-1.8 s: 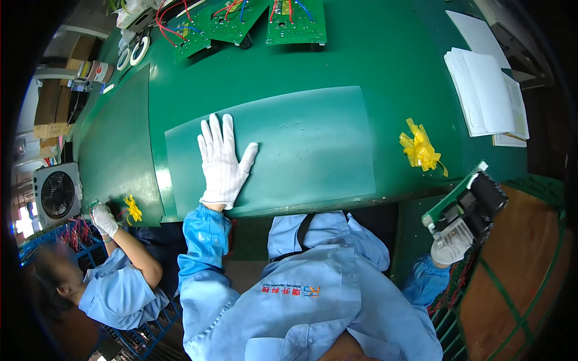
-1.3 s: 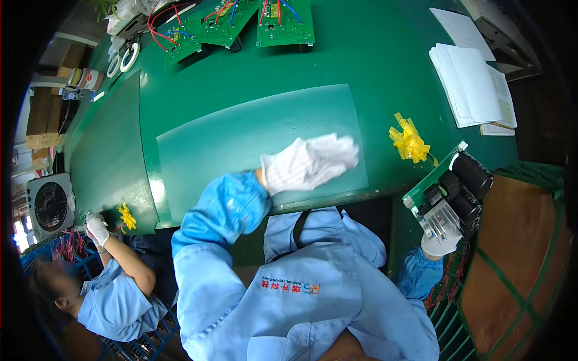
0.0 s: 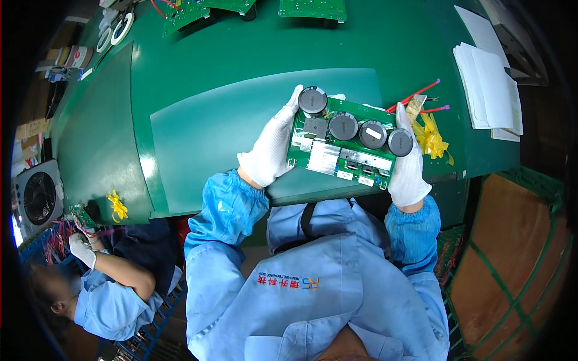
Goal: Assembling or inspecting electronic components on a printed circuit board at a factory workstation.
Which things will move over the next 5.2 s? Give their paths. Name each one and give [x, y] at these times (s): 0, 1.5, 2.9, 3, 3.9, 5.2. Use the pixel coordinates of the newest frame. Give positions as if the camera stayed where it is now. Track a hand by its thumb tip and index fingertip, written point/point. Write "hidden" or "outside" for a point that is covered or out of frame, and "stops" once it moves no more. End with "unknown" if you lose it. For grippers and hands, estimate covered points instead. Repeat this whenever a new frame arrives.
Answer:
green circuit board with four black capacitors: [347, 141] [331, 116] [331, 123] [330, 124] [333, 132] [332, 131]
small flat wooden brush: [414, 110] [350, 161] [400, 178] [405, 175] [407, 184] [408, 182]
left hand: [299, 92]/[331, 96] [268, 85]/[312, 85] [268, 89]/[308, 91] [270, 90]/[305, 92] [264, 95]/[283, 91] [257, 92]/[295, 86]
right hand: [408, 122]/[388, 107] [351, 170]/[356, 157] [386, 171]/[373, 167] [386, 172]/[378, 164] [390, 175]/[386, 164] [386, 177]/[383, 165]

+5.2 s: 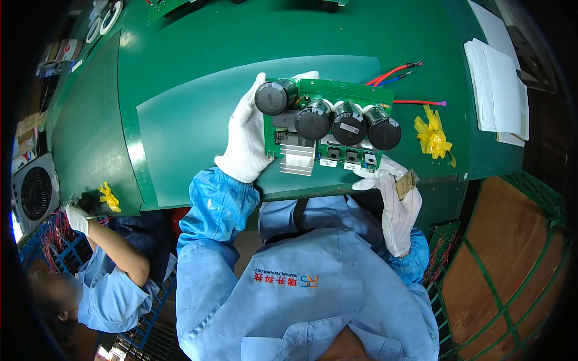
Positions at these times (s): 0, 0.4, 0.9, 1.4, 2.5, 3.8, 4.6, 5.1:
green circuit board with four black capacitors: [326, 125] [325, 119] [325, 118] [326, 118] [326, 120] [308, 120] [226, 70] [268, 93]
small flat wooden brush: [406, 184] [401, 175] [358, 143] [350, 143] [356, 142] [414, 172] [372, 139] [295, 218]
left hand: [244, 83]/[287, 76] [258, 75]/[307, 77] [265, 73]/[315, 78] [265, 73]/[316, 79] [266, 74]/[317, 80] [313, 83]/[322, 67] [151, 67]/[176, 55] [191, 70]/[220, 60]
right hand: [382, 177]/[381, 164] [382, 168]/[385, 154] [376, 159]/[371, 137] [366, 163]/[363, 140] [371, 150]/[376, 142] [431, 194]/[437, 170] [386, 153]/[388, 141] [319, 214]/[308, 199]

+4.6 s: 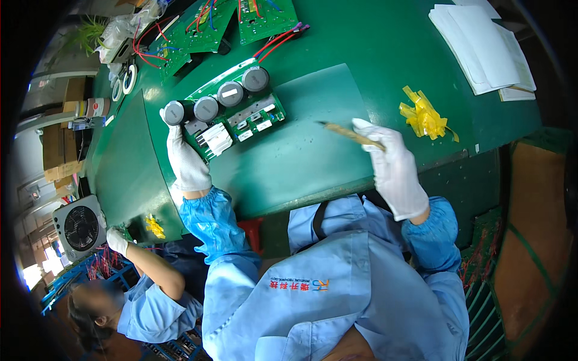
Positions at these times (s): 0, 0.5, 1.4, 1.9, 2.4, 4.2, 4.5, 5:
green circuit board with four black capacitors: [228, 110] [260, 120] [314, 125] [315, 124] [316, 126] [318, 138] stops
small flat wooden brush: [354, 136] [299, 220] [396, 124] [396, 123] [396, 122] [404, 132] stops
left hand: [169, 118]/[187, 106] [197, 116]/[219, 104] [256, 103]/[287, 100] [258, 105]/[280, 95] [254, 103]/[292, 98] [250, 116]/[260, 105] [249, 115]/[263, 105] [250, 110]/[271, 106]
right hand: [372, 145]/[369, 133] [321, 214]/[308, 202] [375, 127]/[364, 120] [374, 127]/[366, 119] [376, 127]/[367, 119] [379, 135]/[370, 142] [378, 135]/[369, 137] [378, 137]/[370, 144]

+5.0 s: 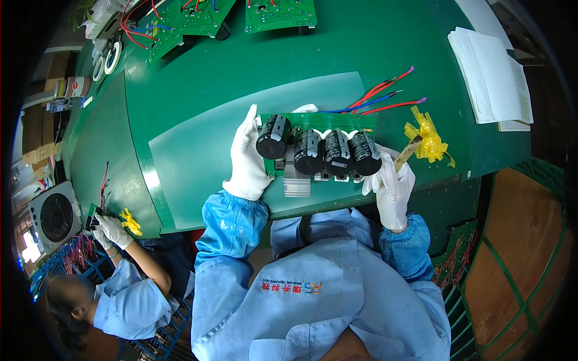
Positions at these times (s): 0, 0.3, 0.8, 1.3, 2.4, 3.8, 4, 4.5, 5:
left hand: [248, 111]/[271, 107] [245, 114]/[259, 104] [252, 114]/[265, 101] [250, 115]/[267, 101] [255, 112]/[264, 98] [255, 104]/[281, 97] [260, 106]/[275, 94] [249, 112]/[264, 101] [251, 111]/[262, 101]
right hand: [381, 156]/[371, 161] [382, 155]/[370, 155] [388, 151]/[377, 166] [388, 152]/[371, 149] [386, 151]/[371, 154] [384, 151]/[370, 147] [383, 151]/[370, 147] [384, 154]/[373, 166] [385, 156]/[373, 162]

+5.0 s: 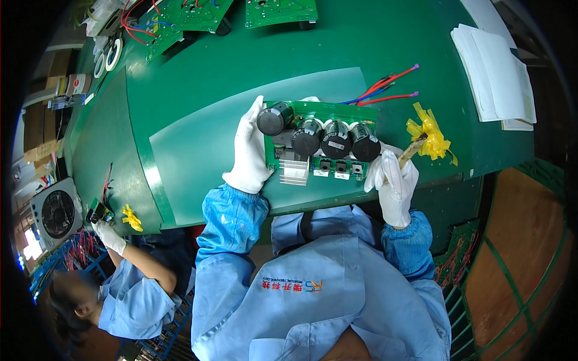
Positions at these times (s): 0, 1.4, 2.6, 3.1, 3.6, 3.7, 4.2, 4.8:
small flat wooden brush: [411, 152] [412, 155] [409, 147] [410, 146] [409, 144] [410, 145] [403, 139] [380, 166]
left hand: [252, 106]/[264, 96] [254, 104]/[271, 95] [261, 108]/[278, 94] [262, 106]/[278, 92] stops
right hand: [387, 153]/[374, 158] [387, 158]/[373, 159] [385, 150]/[371, 143] [384, 150]/[371, 140] [386, 149]/[372, 137] [387, 149]/[372, 137] [393, 150]/[388, 131] [396, 173]/[389, 154]

